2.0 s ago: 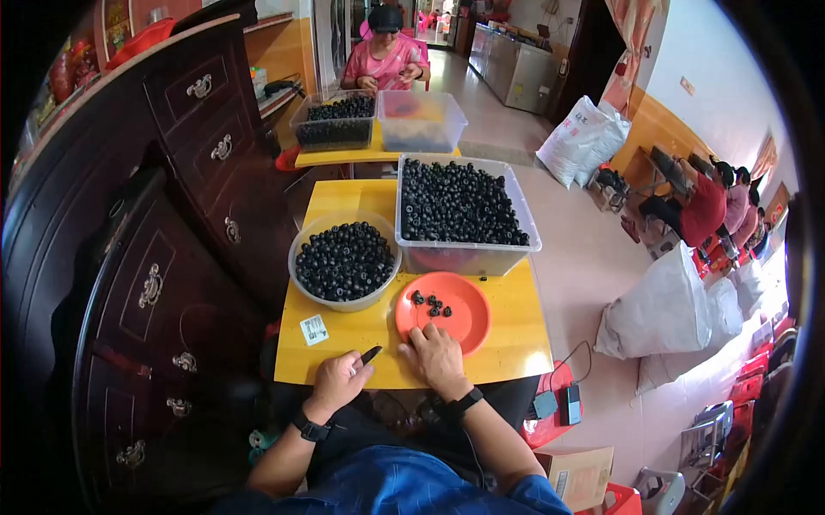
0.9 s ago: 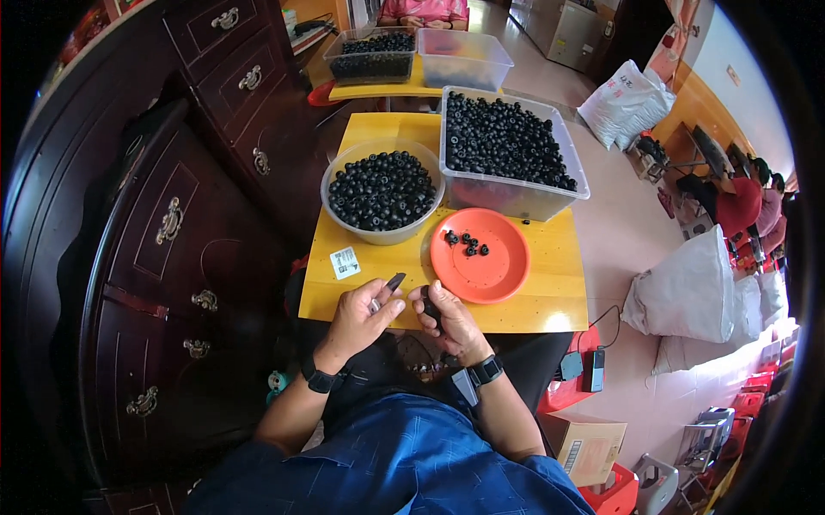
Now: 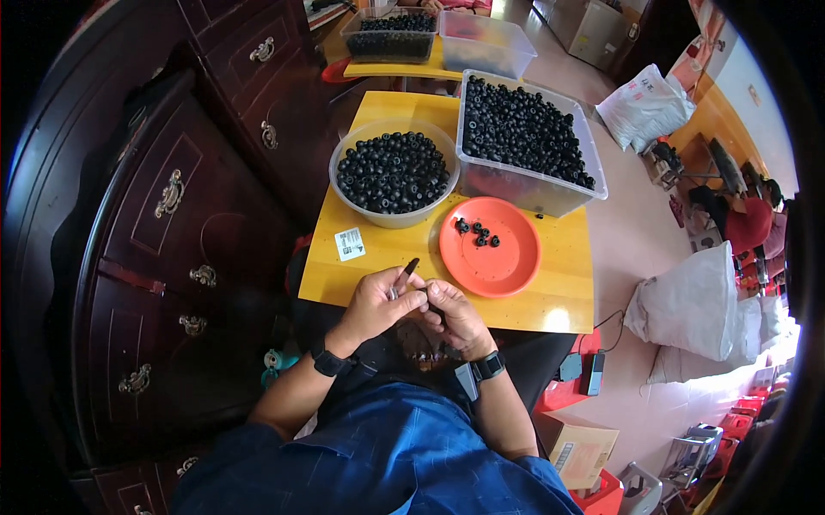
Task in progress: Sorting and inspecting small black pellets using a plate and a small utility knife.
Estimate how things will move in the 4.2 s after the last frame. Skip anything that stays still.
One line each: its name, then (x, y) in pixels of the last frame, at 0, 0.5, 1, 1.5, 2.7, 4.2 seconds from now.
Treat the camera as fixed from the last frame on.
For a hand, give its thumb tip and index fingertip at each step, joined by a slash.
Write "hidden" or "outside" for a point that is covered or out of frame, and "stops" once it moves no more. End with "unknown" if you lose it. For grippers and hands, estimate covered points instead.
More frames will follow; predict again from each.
small utility knife: (406, 273) (410, 272) (420, 284) (423, 287) (421, 232) (408, 267)
left hand: (423, 296)/(418, 290) (417, 289)/(412, 286) (429, 299)/(412, 293) (433, 301)/(408, 297) (423, 247)/(416, 233) (423, 290)/(430, 289)

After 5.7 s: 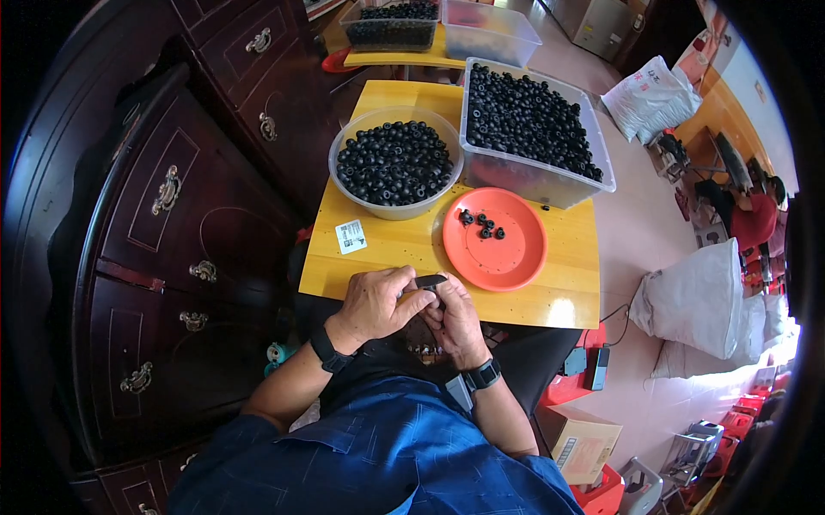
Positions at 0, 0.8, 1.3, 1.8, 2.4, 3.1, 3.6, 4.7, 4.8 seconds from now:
small utility knife: (425, 281) (425, 282) (427, 285) (416, 264) (425, 227) (431, 298) (421, 280) (409, 260) (413, 259)
left hand: (434, 294)/(409, 289) (434, 297)/(408, 287) (433, 298)/(408, 291) (428, 285)/(420, 278) (427, 242)/(411, 240) (428, 310)/(426, 291) (424, 294)/(414, 281) (413, 278)/(403, 277) (418, 278)/(405, 277)
right hand: (440, 276)/(434, 286) (439, 277)/(428, 284) (436, 277)/(429, 285) (440, 272)/(431, 286) (442, 268)/(431, 279) (437, 270)/(418, 264) (431, 276)/(417, 272) (444, 275)/(433, 271) (447, 269)/(437, 265)

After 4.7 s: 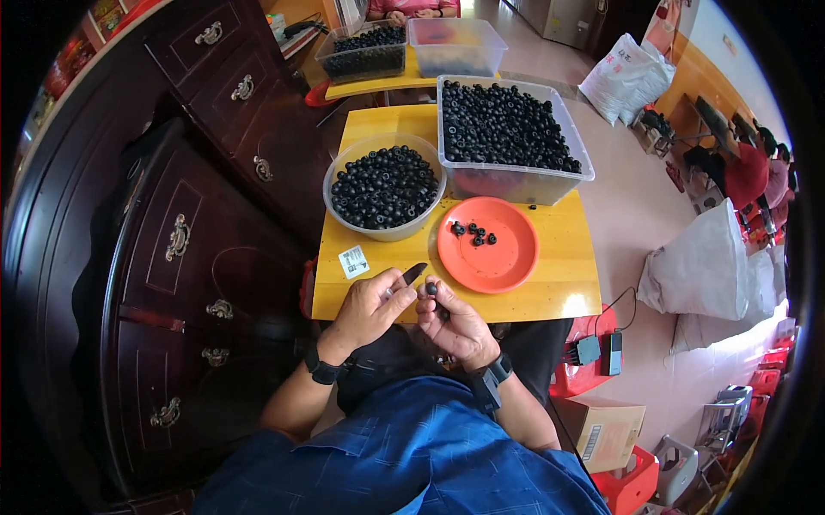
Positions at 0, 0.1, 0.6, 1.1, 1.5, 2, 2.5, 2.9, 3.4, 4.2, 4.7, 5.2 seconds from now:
small utility knife: (409, 276) (412, 274) (429, 268) (429, 254) (437, 255) (438, 256) (446, 271) (446, 270) (447, 273) (446, 258) (452, 286) (452, 289)
handful of black pellets: (438, 304) (441, 301) (451, 297) (449, 295) (454, 298) (454, 290) (453, 292) (452, 292) (453, 293) (459, 299) (456, 302) (452, 306)
left hand: (414, 291)/(405, 292) (418, 290)/(407, 292) (441, 286)/(420, 282) (438, 273)/(425, 270) (444, 275)/(434, 275) (445, 277)/(436, 272) (455, 290)/(438, 280) (453, 286)/(435, 280) (455, 286)/(445, 279) (448, 272)/(442, 257) (452, 299)/(457, 276) (453, 302)/(450, 283)
right hand: (443, 285)/(432, 283) (445, 279)/(435, 277) (451, 270)/(441, 270) (449, 270)/(440, 271) (456, 274)/(448, 276) (460, 272)/(452, 275) (455, 273)/(448, 275) (453, 273)/(447, 276) (457, 274)/(451, 276) (457, 271)/(449, 273) (467, 264)/(434, 262) (463, 269)/(433, 266)

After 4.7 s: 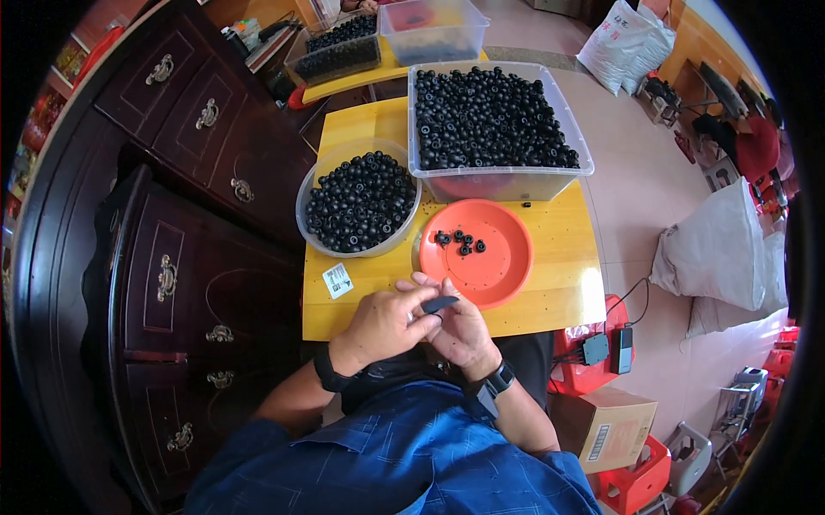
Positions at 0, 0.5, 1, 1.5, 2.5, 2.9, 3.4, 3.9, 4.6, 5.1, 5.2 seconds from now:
small utility knife: (434, 305) (436, 307) (415, 289) (400, 286) (422, 297) (426, 299) (423, 299) (422, 301) (360, 219) (446, 320) (441, 313)
left hand: (434, 320)/(439, 295) (437, 320)/(434, 300) (428, 309)/(416, 306) (423, 308)/(429, 291) (435, 315)/(414, 307) (438, 318)/(415, 308) (436, 315)/(413, 308) (433, 317)/(411, 317) (379, 236)/(360, 209) (439, 330)/(443, 312) (438, 323)/(437, 307)
right hand: (451, 279)/(416, 277) (448, 283)/(416, 282) (432, 300)/(415, 294) (435, 297)/(408, 290) (443, 295)/(438, 298) (440, 297)/(435, 300) (436, 298)/(433, 301) (439, 299)/(434, 302) (443, 290)/(427, 290) (456, 282)/(425, 279) (455, 283)/(427, 280)

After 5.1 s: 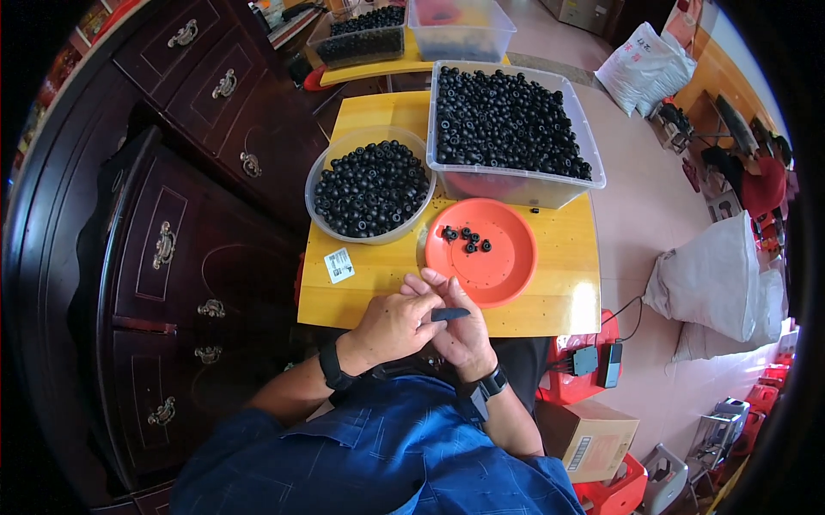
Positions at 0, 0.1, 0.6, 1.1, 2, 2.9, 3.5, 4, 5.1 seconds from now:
small utility knife: (443, 314) (440, 307) (433, 296) (418, 292) (415, 295) (429, 292) (427, 289) (432, 290) (372, 229)
left hand: (436, 324)/(441, 306) (436, 317)/(436, 300) (435, 299)/(440, 281) (433, 301)/(438, 283) (431, 301)/(423, 289) (439, 309)/(427, 292) (437, 309)/(416, 296) (444, 307)/(418, 297) (390, 239)/(381, 215)
right hand: (458, 278)/(427, 272) (457, 279)/(428, 273) (448, 286)/(441, 285) (448, 287)/(436, 276) (447, 287)/(437, 282) (444, 288)/(434, 290) (446, 287)/(435, 288) (444, 288)/(435, 288) (464, 259)/(481, 228)

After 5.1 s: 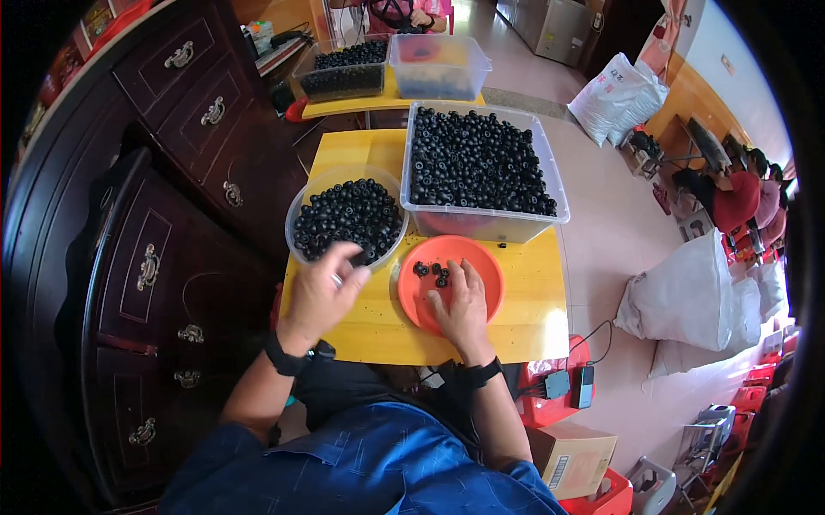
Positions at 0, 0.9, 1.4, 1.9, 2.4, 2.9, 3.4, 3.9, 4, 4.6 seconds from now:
small utility knife: (348, 264) (405, 287) (407, 288) (405, 285) (405, 283) (403, 285) (402, 289) (422, 300) (408, 296) (393, 345)
cluster of black pellets: (434, 272) (431, 279) hidden hidden hidden hidden hidden (466, 317) (460, 328) hidden
left hand: (365, 274)/(357, 251) (406, 309)/(398, 277) (406, 309)/(400, 278) (406, 306)/(397, 273) (406, 307)/(398, 273) (405, 306)/(398, 274) (405, 309)/(397, 277) (423, 323)/(413, 288) (415, 321)/(407, 289) (394, 354)/(399, 335)
right hand: (435, 292)/(451, 263) (438, 294)/(438, 275) (416, 288)/(417, 267) (411, 324)/(413, 304) (417, 332)/(423, 323) (423, 331)/(436, 328) (436, 305)/(442, 307) (478, 292)/(460, 287) (470, 297)/(453, 293) (403, 338)/(389, 342)

